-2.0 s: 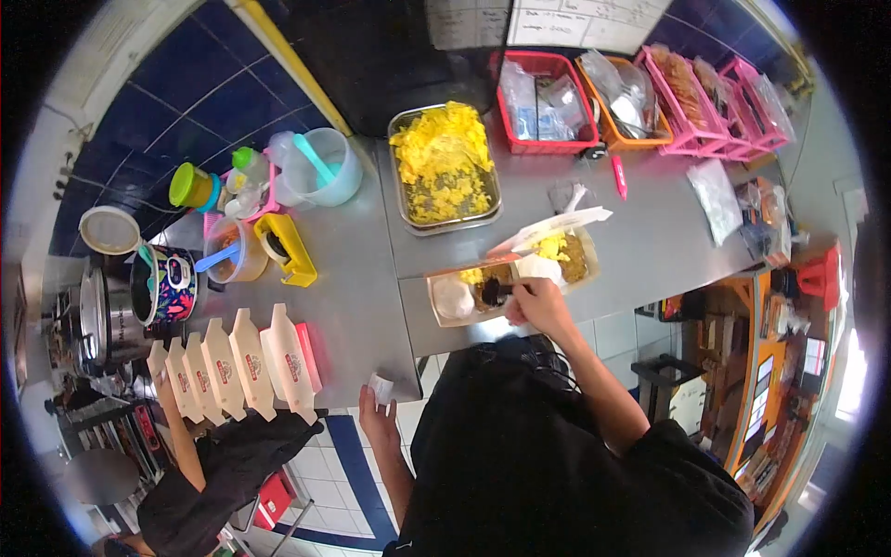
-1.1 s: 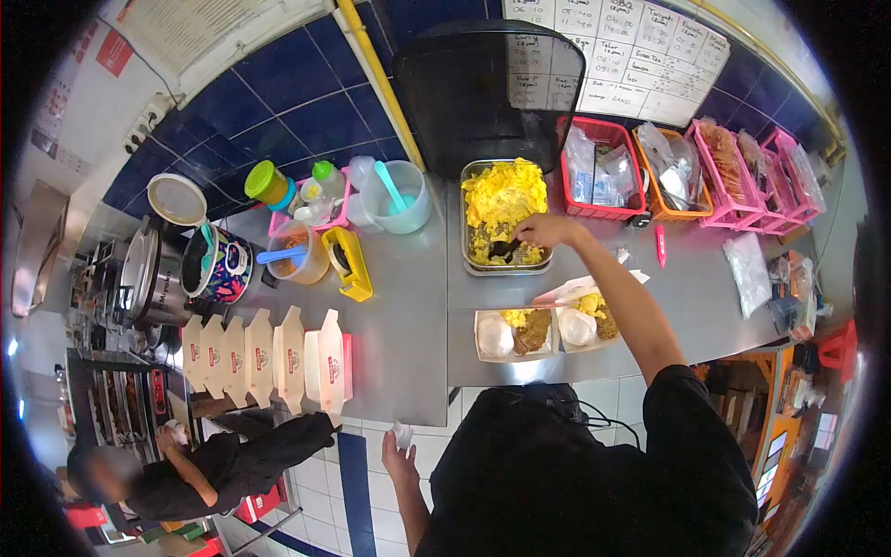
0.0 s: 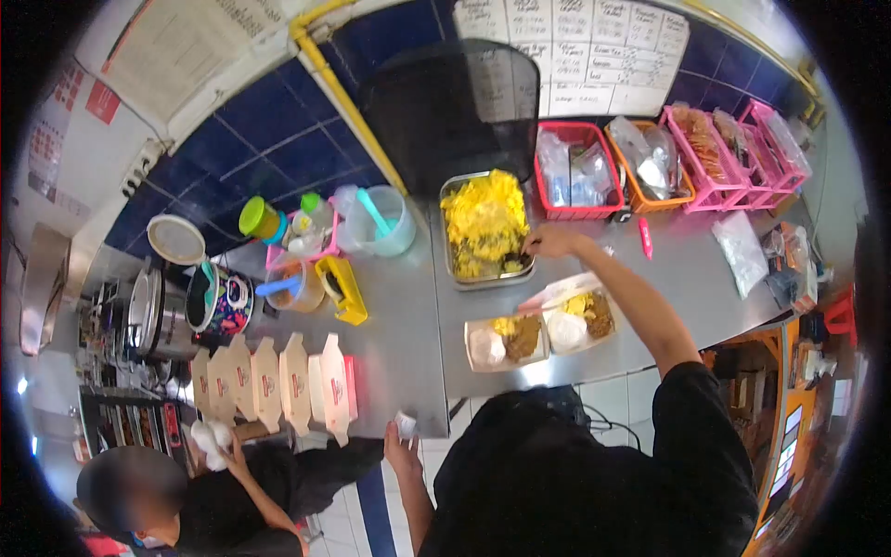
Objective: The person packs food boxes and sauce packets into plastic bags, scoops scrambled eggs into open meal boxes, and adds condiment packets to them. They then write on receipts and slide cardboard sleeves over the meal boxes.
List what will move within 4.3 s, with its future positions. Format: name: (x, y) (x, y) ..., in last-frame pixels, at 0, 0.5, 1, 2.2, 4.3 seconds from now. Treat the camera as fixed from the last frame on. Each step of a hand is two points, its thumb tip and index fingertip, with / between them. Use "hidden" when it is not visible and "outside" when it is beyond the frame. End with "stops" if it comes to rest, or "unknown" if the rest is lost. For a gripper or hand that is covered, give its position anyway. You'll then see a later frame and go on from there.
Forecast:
black serving spoon: (518, 258) (540, 217) (598, 310) (482, 237) (482, 237)
white paper receipt: (405, 425) (419, 412) (436, 404) hidden hidden
orange-lidded cardboard meal box: (504, 341) (504, 341) (504, 341) (510, 339) (612, 316)
left hand: (390, 422)/(391, 418) (407, 407)/(405, 402) (425, 398)/(422, 392) (486, 367)/(471, 338) (551, 485)/(553, 481)
right hand: (526, 248)/(518, 246) (575, 218)/(584, 227) (617, 325)/(616, 316) (641, 311)/(646, 307) (620, 125)/(615, 121)

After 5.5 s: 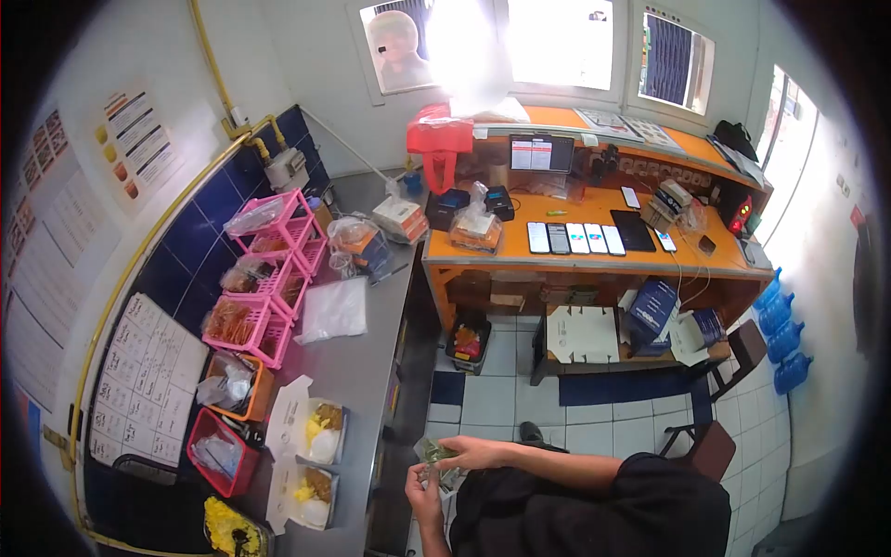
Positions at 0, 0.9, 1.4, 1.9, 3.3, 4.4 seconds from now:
white paper receipt: (427, 476) (434, 427) (419, 483) hidden hidden (349, 504)
green condiment packet: (433, 453) (469, 329) (460, 391) hidden (319, 450) hidden
left hand: (432, 465)/(429, 465) (430, 417)/(430, 417) (412, 480)/(407, 483) outside (509, 518)/(514, 519) (332, 506)/(326, 511)
right hand: (437, 465)/(431, 456) (462, 311)/(461, 321) (468, 379)/(455, 369) (412, 419)/(419, 426) (318, 450)/(313, 445) (329, 501)/(325, 499)

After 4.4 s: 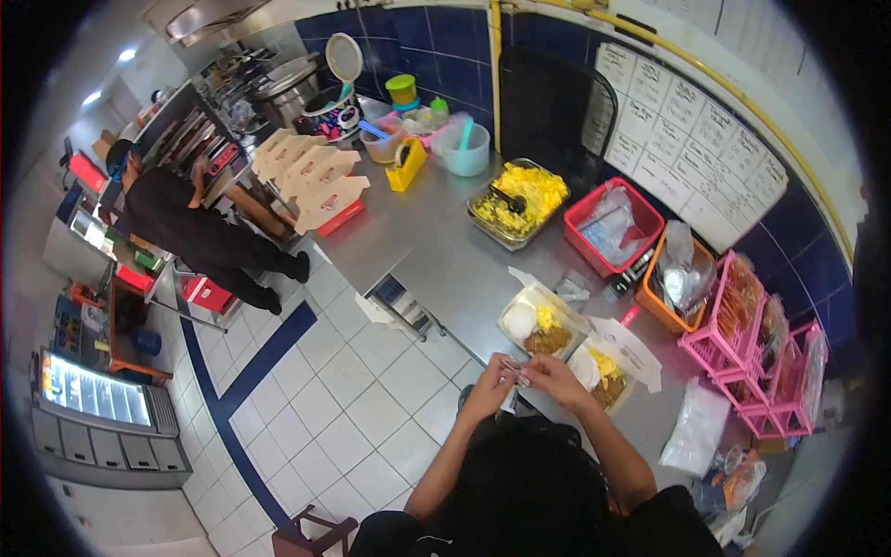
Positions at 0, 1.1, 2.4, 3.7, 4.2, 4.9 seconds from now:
white paper receipt: (510, 390) (430, 452) (577, 469) hidden hidden hidden
green condiment packet: (517, 369) (511, 318) stops
brown sauce packet: hidden hidden hidden hidden (785, 323) (753, 332)
left hand: (516, 370)/(514, 359) (433, 425)/(436, 420) (546, 487)/(586, 447) (467, 501)/(462, 486) (498, 482)/(490, 468) (491, 484)/(480, 470)
right hand: (523, 373)/(527, 367) (512, 325)/(511, 323) (608, 457)/(625, 447) (772, 321)/(783, 320) (802, 323)/(803, 321) (766, 336)/(770, 325)

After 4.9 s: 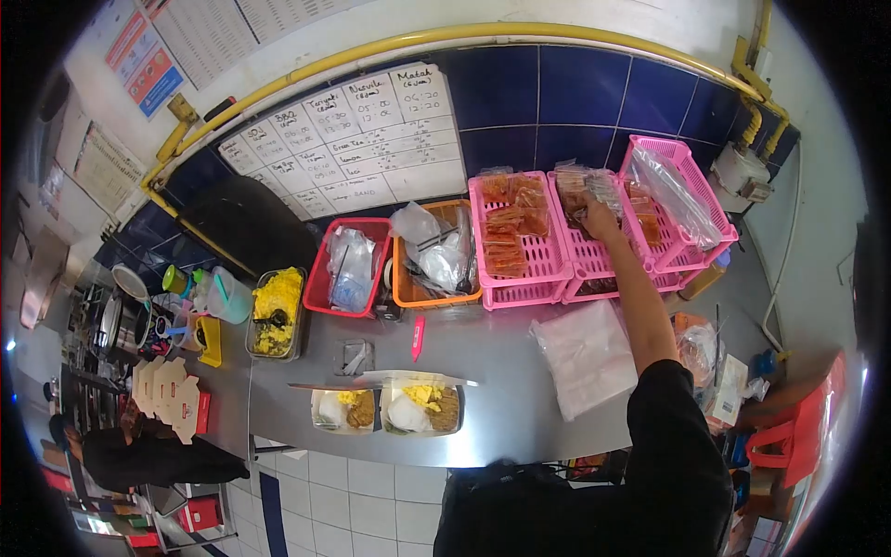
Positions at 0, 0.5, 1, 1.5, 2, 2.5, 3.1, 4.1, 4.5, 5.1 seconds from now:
white paper receipt: hidden hidden (380, 549) (349, 550) (311, 506) (371, 472) (516, 425) stops
brown sauce packet: (579, 212) (605, 223) (414, 417) (398, 421) (399, 407) stops
black pen: (647, 414) (647, 414) (647, 414) hidden hidden hidden (646, 410) (544, 434) stops
left hand: (428, 535)/(415, 528) outside (386, 551)/(375, 542) (356, 548)/(356, 541) (315, 511)/(305, 495) (365, 485)/(367, 455) (512, 428)/(514, 404) (524, 444)/(510, 411) stops
right hand: (585, 210)/(580, 197) (586, 223)/(587, 220) (394, 417)/(397, 410) (356, 430)/(360, 423) (313, 449)/(309, 438) (378, 474)/(390, 464) (655, 416)/(667, 401) (532, 433)/(538, 430) stops

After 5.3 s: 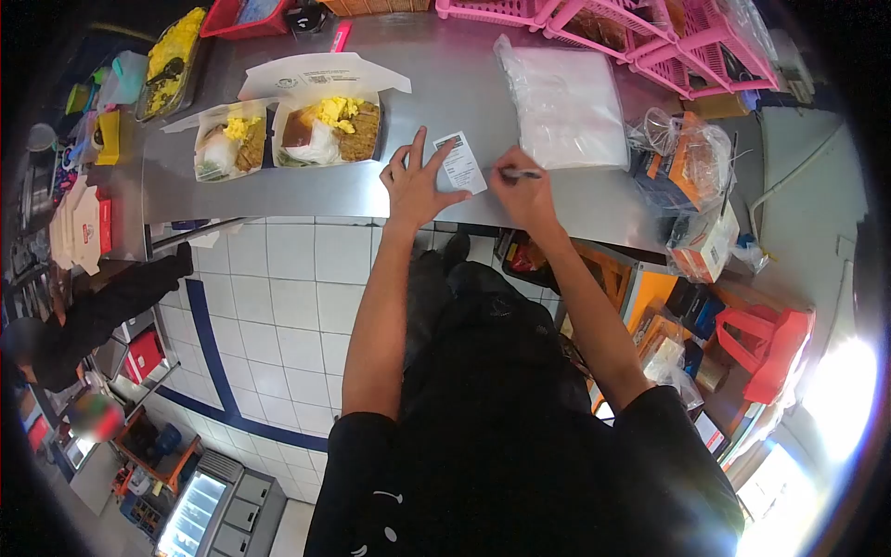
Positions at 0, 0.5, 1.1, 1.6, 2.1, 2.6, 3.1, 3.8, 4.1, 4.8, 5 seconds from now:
white paper receipt: (461, 163) (460, 161) (458, 163) (471, 145) stops
orange-lidded cardboard meal box: (327, 130) (327, 130) (327, 130) (327, 130) (315, 123) (298, 129) (310, 132) (314, 143) (324, 169) (310, 154) (298, 139)
black pen: (517, 174) (477, 179) (473, 178) (487, 163) (484, 177) stops
left hand: (466, 197)/(454, 141) (472, 193)/(441, 129) (268, 223)/(265, 209) (318, 169)/(337, 170) (367, 157)/(376, 160) (280, 204)/(287, 207) (291, 182)/(277, 171) (293, 193)/(269, 148) (286, 186)/(302, 169) (283, 179)/(281, 137) (290, 160)/(259, 123)
right hand: (492, 175)/(500, 168) (477, 186)/(491, 173) (471, 176)/(481, 168) (479, 154)/(494, 155) (351, 48)/(377, 14) (328, 214)/(337, 201) (389, 134)/(428, 101) (383, 167)/(400, 146) (374, 211)/(395, 155) (361, 214)/(356, 184) (377, 186)/(399, 160)

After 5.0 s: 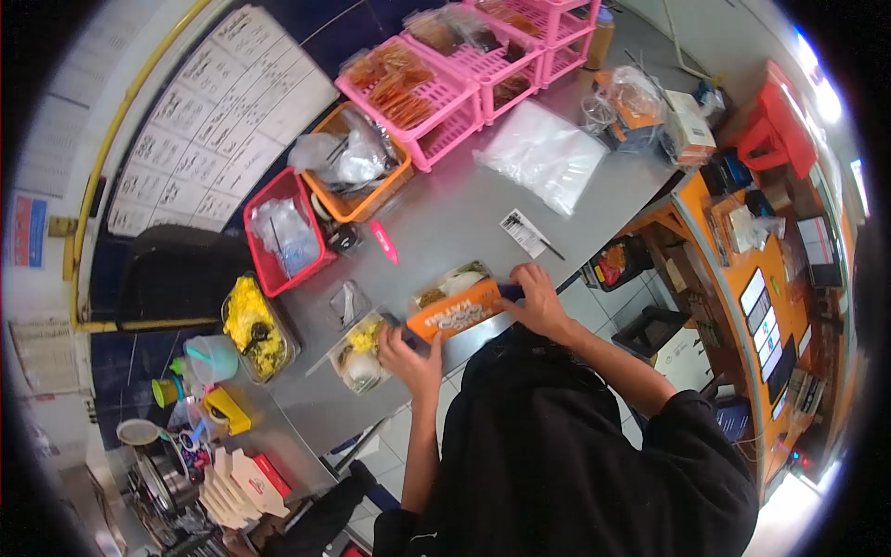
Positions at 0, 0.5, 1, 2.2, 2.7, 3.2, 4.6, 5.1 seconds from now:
orange-lidded cardboard meal box: (454, 306) (444, 306) (449, 299) (435, 302) (433, 321) (425, 328) (450, 310) (438, 321)
left hand: (435, 330)/(397, 321) (431, 328)/(420, 324) (421, 328)/(421, 320) (462, 325)/(424, 278) (480, 330)/(430, 296) (477, 329)/(427, 302) (480, 330)/(436, 298) (475, 332)/(428, 299)
right hand: (503, 302)/(504, 277) (493, 292)/(491, 282) (496, 284)/(496, 273) (460, 263)/(458, 251) (329, 239)/(334, 232) (334, 233)/(335, 233) (447, 274)/(440, 260) (461, 318)/(439, 282)

